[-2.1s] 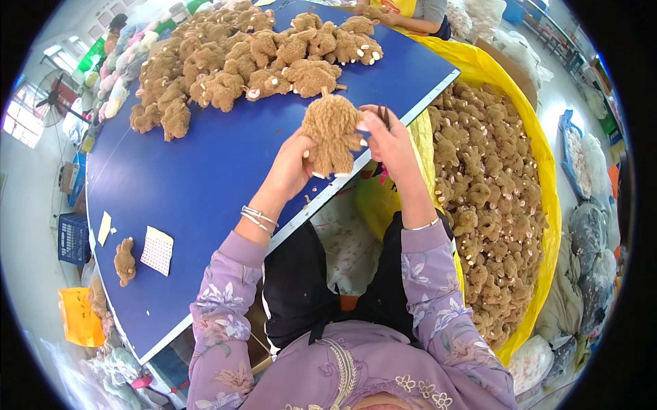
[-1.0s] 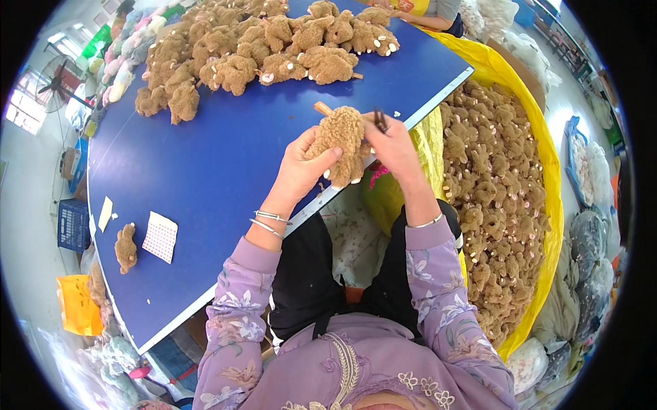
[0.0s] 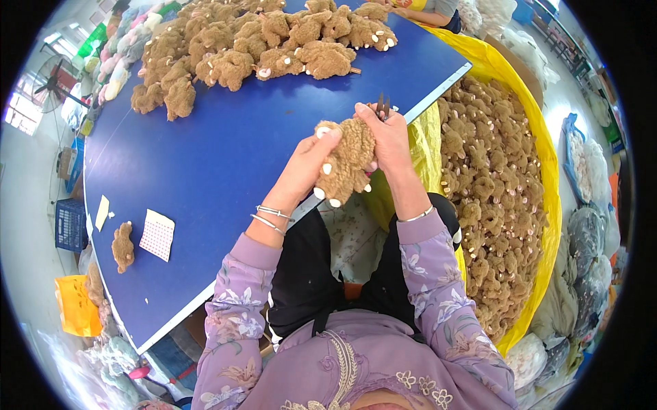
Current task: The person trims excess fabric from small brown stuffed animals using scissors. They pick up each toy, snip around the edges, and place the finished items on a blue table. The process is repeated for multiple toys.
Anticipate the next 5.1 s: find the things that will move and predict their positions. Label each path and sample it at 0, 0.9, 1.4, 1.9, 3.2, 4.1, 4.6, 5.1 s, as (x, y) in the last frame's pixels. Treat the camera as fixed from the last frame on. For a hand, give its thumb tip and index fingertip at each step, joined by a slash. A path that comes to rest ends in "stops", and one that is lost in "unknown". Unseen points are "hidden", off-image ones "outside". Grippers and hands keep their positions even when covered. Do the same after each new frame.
small thread snips with pink cord: (383, 109) (388, 114) (376, 118) (378, 124) (377, 121) (443, 118) (370, 116) (387, 132)
brown plush toy: (346, 159) (334, 133) (317, 117) (305, 113) (309, 108) (434, 55) hidden hidden
left hand: (344, 139)/(352, 140) (326, 134)/(331, 115) (307, 129)/(309, 109) (297, 125)/(301, 108) (300, 136)/(302, 109) (301, 116)/(305, 109) (238, 92)/(243, 91) (122, 113)/(119, 119)
right hand: (358, 107)/(358, 118) (362, 112)/(358, 115) (354, 124)/(347, 120) (360, 114)/(353, 116) (357, 120)/(350, 126) (454, 93)/(428, 80) (353, 113)/(353, 120) (371, 125)/(368, 130)

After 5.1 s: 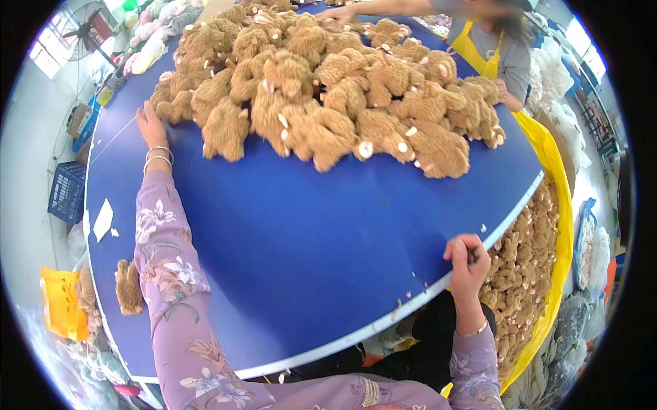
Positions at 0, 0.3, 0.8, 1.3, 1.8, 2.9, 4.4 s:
small thread snips with pink cord: (471, 255) (476, 270) (468, 264) (449, 255) (449, 252) (494, 284) (439, 284)
pile of brown plush toys: (318, 90) (319, 112) (349, 128) (405, 164) (393, 141) stops
brown plush toy: hidden hidden hidden hidden hidden (495, 274) (414, 265)
left hand: (141, 105)/(137, 109) (173, 70)/(179, 68) (266, 54)/(268, 52) (344, 68)/(337, 65) (236, 60)/(220, 59) (218, 27)/(216, 16) (190, 112)/(176, 108)
right hand: (457, 240)/(452, 245) (463, 253)/(458, 261) (451, 255)/(452, 254) (424, 254)/(440, 233) (433, 246)/(438, 240) (500, 276)/(501, 281) (423, 273)/(426, 251)

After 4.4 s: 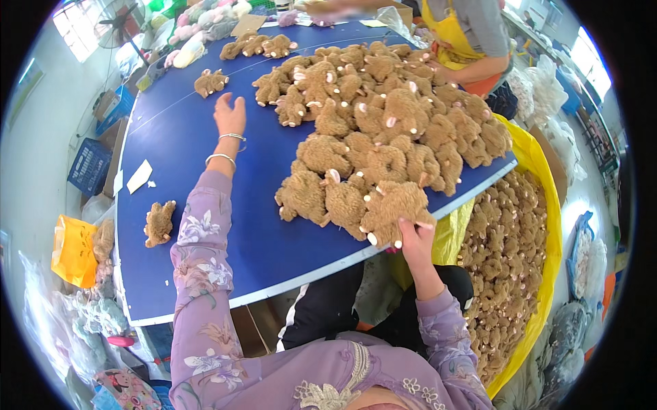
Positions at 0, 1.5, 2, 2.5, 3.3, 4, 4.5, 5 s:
small thread snips with pink cord: (417, 228) (388, 190) (385, 188) (398, 195) (417, 212) (440, 191) (442, 184) (444, 192)
pile of brown plush toys: (380, 123) (383, 121) (409, 126) (398, 124) (418, 124) stops
brown plush toy: (396, 211) (369, 176) (364, 178) (374, 186) (390, 209) (388, 182) (390, 185) (401, 184)
left hand: (239, 98)/(226, 94) (306, 90)/(300, 76) (400, 119)/(408, 79) (315, 182)/(308, 156) (392, 111)/(397, 89) (393, 197)/(390, 173) (376, 182)/(379, 170) (400, 203)/(400, 189)
right hand: (403, 217)/(405, 201) (372, 183)/(370, 166) (375, 186)/(371, 168) (384, 194)/(379, 177) (402, 212)/(395, 192) (428, 187)/(417, 189) (425, 186)/(418, 188) (434, 188)/(421, 190)

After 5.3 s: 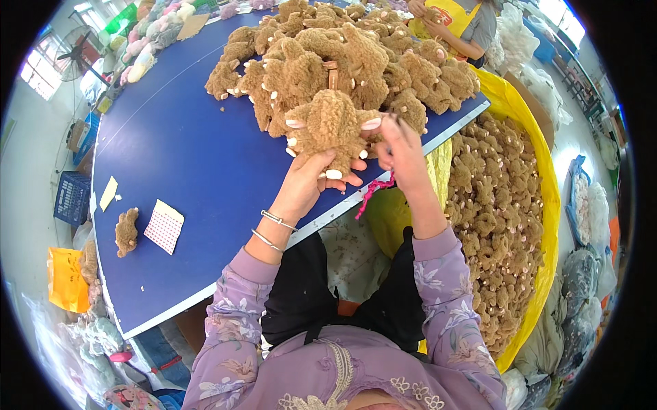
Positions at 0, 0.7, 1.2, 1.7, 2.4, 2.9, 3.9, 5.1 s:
small thread snips with pink cord: (395, 125) (485, 128) (392, 143) (384, 138) (379, 132) (346, 157) (374, 144) (385, 139)
brown plush toy: (331, 129) (482, 57) hidden hidden hidden hidden hidden hidden
brown plush toy: hidden (329, 153) (326, 143) (331, 141) (317, 144) (298, 138) (306, 130) (322, 141)
left hand: (331, 151)/(352, 150) (303, 134)/(310, 143) (325, 161)/(320, 139) (307, 146)/(317, 128) (294, 133)/(305, 124) (294, 125)/(308, 115) (309, 136)/(303, 119) (288, 128)/(312, 121)
right hand: (383, 121)/(372, 128) (466, 108)/(455, 99) (382, 147)/(388, 134) (364, 146)/(362, 138) (358, 131)/(356, 142) (334, 162)/(336, 147) (348, 143)/(348, 142) (357, 145)/(358, 143)

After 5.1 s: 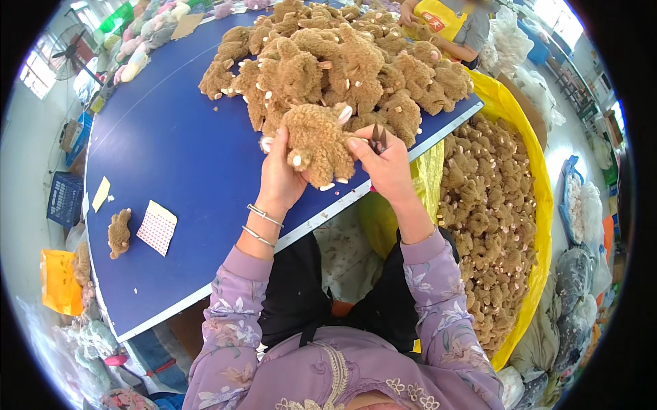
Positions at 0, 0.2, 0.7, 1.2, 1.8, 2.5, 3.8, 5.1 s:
small thread snips with pink cord: (379, 139) (400, 130) (385, 141) (391, 136) (402, 127) (367, 159) (353, 168) (425, 106)
brown plush toy: (316, 141) (334, 129) (565, 206) hidden hidden hidden hidden hidden
brown plush toy: hidden hidden (361, 131) (343, 161) (360, 179) (309, 133) (313, 135) hidden
left hand: (282, 129)/(306, 121) (270, 123)/(308, 117) (281, 128)/(305, 130) (351, 183)/(342, 144) (355, 197)/(360, 180) (301, 133)/(306, 123) (322, 146)/(324, 142) (320, 144)/(330, 143)
right hand: (351, 145)/(352, 143) (385, 131)/(382, 134) (374, 147)/(382, 133) (377, 142)/(369, 146) (376, 128)/(379, 140) (343, 160)/(355, 150) (331, 169)/(339, 160) (412, 104)/(415, 105)

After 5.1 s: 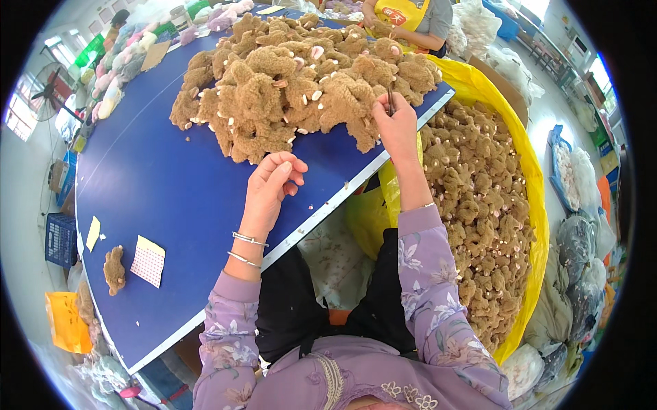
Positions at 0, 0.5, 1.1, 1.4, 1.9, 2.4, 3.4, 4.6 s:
small thread snips with pink cord: (390, 105) (380, 97) (336, 129) (308, 164) (334, 146) (352, 147) (313, 156) (329, 157)
brown plush toy: (348, 104) (330, 107) (299, 174) (294, 178) (296, 174) (294, 167) (289, 170) (285, 167)
left hand: (285, 162)/(295, 160) (300, 169)/(276, 141) (315, 181)/(301, 162) (314, 183)/(300, 163) (312, 180)/(299, 164) (306, 174)/(292, 161) (305, 174)/(292, 159) (261, 170)/(276, 157)
right hand: (376, 105)/(380, 105) (360, 103)/(361, 109) (320, 133)/(321, 144) (297, 166)/(301, 154) (311, 146)/(319, 146) (337, 129)/(338, 151) (315, 156)/(328, 162) (329, 163)/(335, 165)

